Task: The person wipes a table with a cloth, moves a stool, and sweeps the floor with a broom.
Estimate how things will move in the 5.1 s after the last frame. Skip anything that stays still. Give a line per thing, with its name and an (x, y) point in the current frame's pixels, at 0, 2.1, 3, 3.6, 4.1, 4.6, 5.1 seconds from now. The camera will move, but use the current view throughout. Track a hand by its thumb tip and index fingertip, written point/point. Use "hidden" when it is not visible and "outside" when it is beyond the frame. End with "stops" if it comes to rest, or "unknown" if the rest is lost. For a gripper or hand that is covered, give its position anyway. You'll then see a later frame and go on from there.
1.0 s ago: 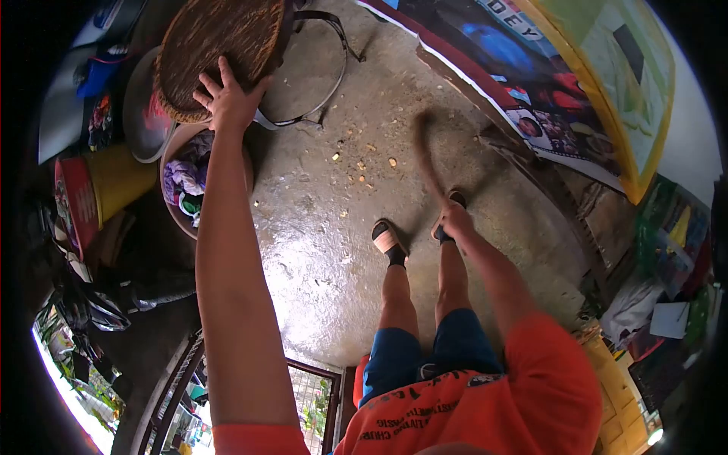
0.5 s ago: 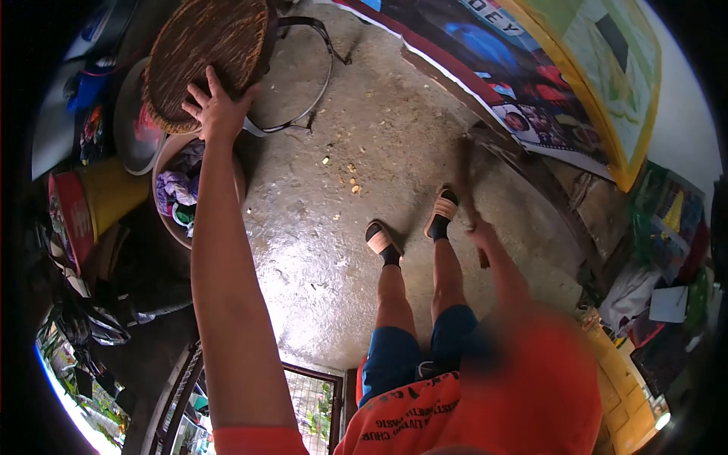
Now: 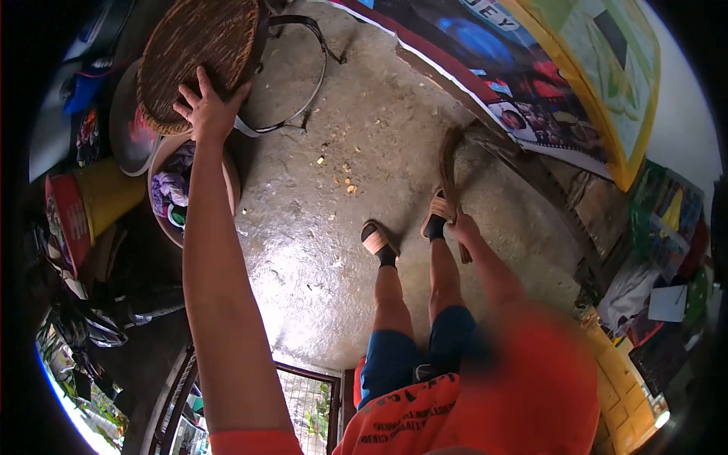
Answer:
brown stick broom: (449, 184) hidden (369, 118) (352, 194) (422, 195) (373, 265) (348, 254)
round wooden stool with metal legs: (216, 66) hidden (242, 70) (239, 67) (275, 132) stops

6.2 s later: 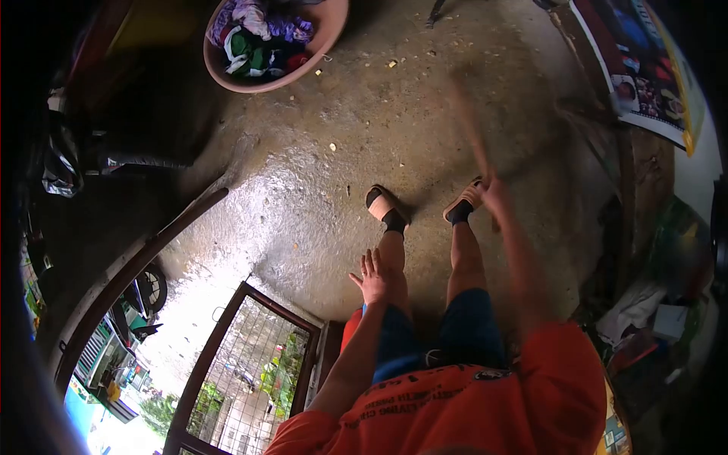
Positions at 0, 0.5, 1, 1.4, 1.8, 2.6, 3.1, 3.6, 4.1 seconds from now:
brown stick broom: (475, 142) (347, 213) (478, 93) (339, 189) (501, 147) (499, 192) (479, 160) (361, 177) (369, 87)
left hand: (389, 268)/(374, 251) (393, 268)/(376, 253) (396, 269)/(379, 254) (397, 264)/(378, 248) (396, 262)/(377, 247) (402, 266)/(384, 253) (406, 269)/(385, 253) (399, 265)/(378, 251) (388, 264)/(366, 250)
right hand: (476, 187)/(483, 175) (394, 243)/(383, 218) (466, 129)/(476, 118) (392, 223)/(382, 197) (480, 189)/(485, 183) (482, 221)/(492, 213) (481, 212)/(493, 201) (397, 224)/(395, 193) (377, 128)/(388, 122)

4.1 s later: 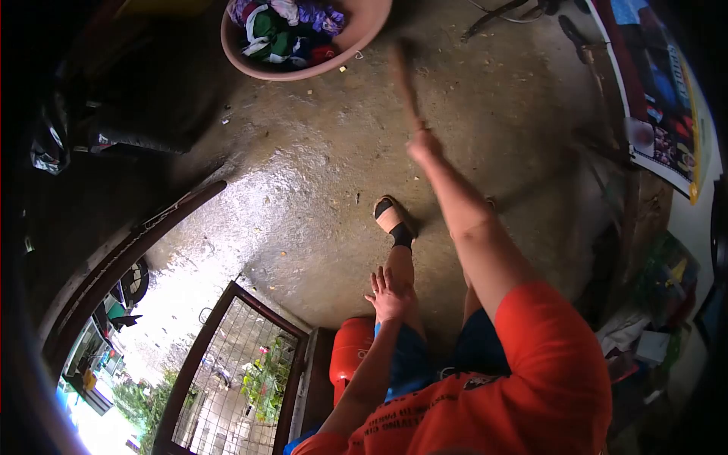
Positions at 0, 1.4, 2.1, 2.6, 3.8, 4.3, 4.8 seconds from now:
brown stick broom: (407, 96) (395, 209) (579, 179) (599, 144) (559, 84) (553, 81) (550, 82)
round wooden stool with metal legs: (500, 11) (500, 11) (500, 11) (500, 11) outside outside outside
left hand: (409, 285)/(387, 269) (423, 276)/(402, 261) (554, 204)/(542, 173) (601, 10)/outside unknown
right hand: (410, 140)/(421, 136) (438, 253)/(434, 228) (577, 232)/(581, 219) (591, 173)/(595, 170) (569, 136)/(573, 119) (560, 132)/(565, 115) (561, 131)/(563, 110)

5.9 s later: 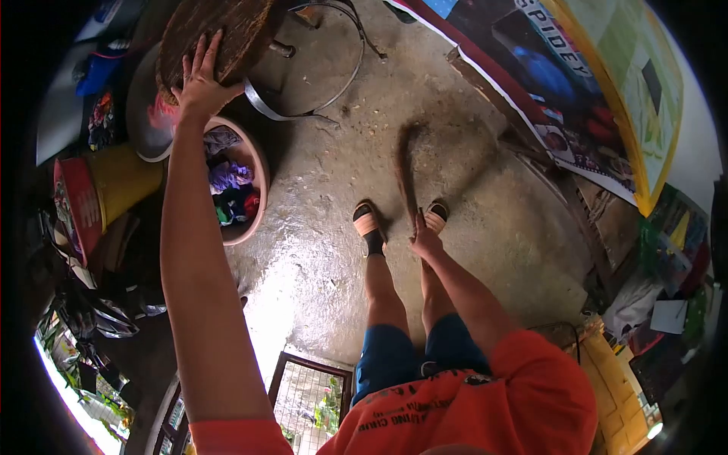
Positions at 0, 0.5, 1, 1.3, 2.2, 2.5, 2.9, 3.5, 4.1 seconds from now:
brown stick broom: (406, 182) (413, 158) (423, 130) (384, 175) (432, 96) (374, 146) (389, 89) (372, 123) (351, 103)
round wooden stool with metal legs: (237, 45) (234, 46) (231, 47) (228, 45) (220, 46) (217, 47) (211, 47) (211, 46) (220, 47)
right hand: (415, 237)/(424, 211) (427, 212)/(431, 189) (435, 190)/(438, 165) (426, 221)/(421, 194) (442, 154)/(449, 128) (421, 186)/(408, 161) (432, 135)/(424, 106) (427, 141)/(403, 124) (388, 123)/(387, 106)

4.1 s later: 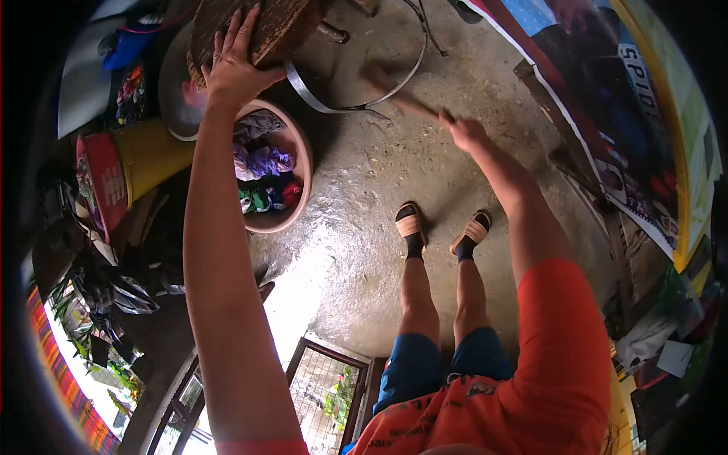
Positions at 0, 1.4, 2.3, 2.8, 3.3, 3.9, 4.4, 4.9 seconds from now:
brown stick broom: (414, 105) (445, 197) (492, 212) (451, 241) (442, 229) (406, 219) (401, 227) (379, 282)
round wooden stool with metal legs: (278, 30) (302, 30) (320, 29) (327, 29) (378, 93) stops
left hand: (281, 66)/(263, 4) (338, 94)/(326, 25) (371, 113)/(367, 42) (371, 113)/(362, 43) (372, 295)/(341, 274) (372, 315)/(351, 295) (347, 324)/(330, 307) (345, 327)/(331, 310)
right hand: (452, 132)/(452, 113) (461, 259)/(464, 231) (501, 276)/(510, 253) (483, 293)/(485, 268) (445, 279)/(450, 261) (417, 264)/(423, 245) (417, 274)/(420, 251) (418, 321)/(412, 302)

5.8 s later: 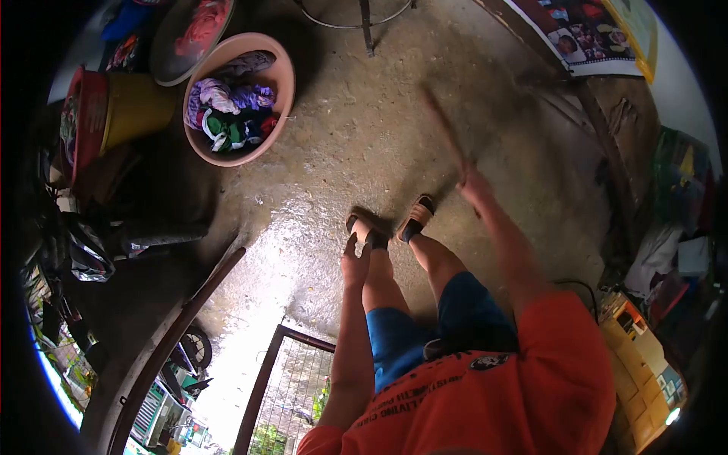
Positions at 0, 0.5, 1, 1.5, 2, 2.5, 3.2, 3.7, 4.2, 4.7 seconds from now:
brown stick broom: (447, 136) (361, 220) (363, 190) (369, 187) (291, 258) (412, 157) (295, 249) (306, 252) (422, 264) (333, 291)
left hand: (367, 245)/(355, 233) (345, 247)/(334, 232) (307, 271)/(299, 259) (296, 271)/(288, 260) (292, 275)/(282, 266) (292, 277)/(285, 268) (273, 277)/(264, 269) (271, 294)/(263, 284) (303, 320)/(294, 309) (303, 332)/(296, 321)
right hand: (458, 186)/(463, 162) (401, 254)/(397, 230) (379, 233)/(381, 219) (384, 239)/(390, 215) (319, 274)/(318, 258) (402, 187)/(417, 170) (334, 286)/(330, 265) (319, 281)/(327, 272) (399, 289)/(412, 279) (348, 330)/(355, 314)

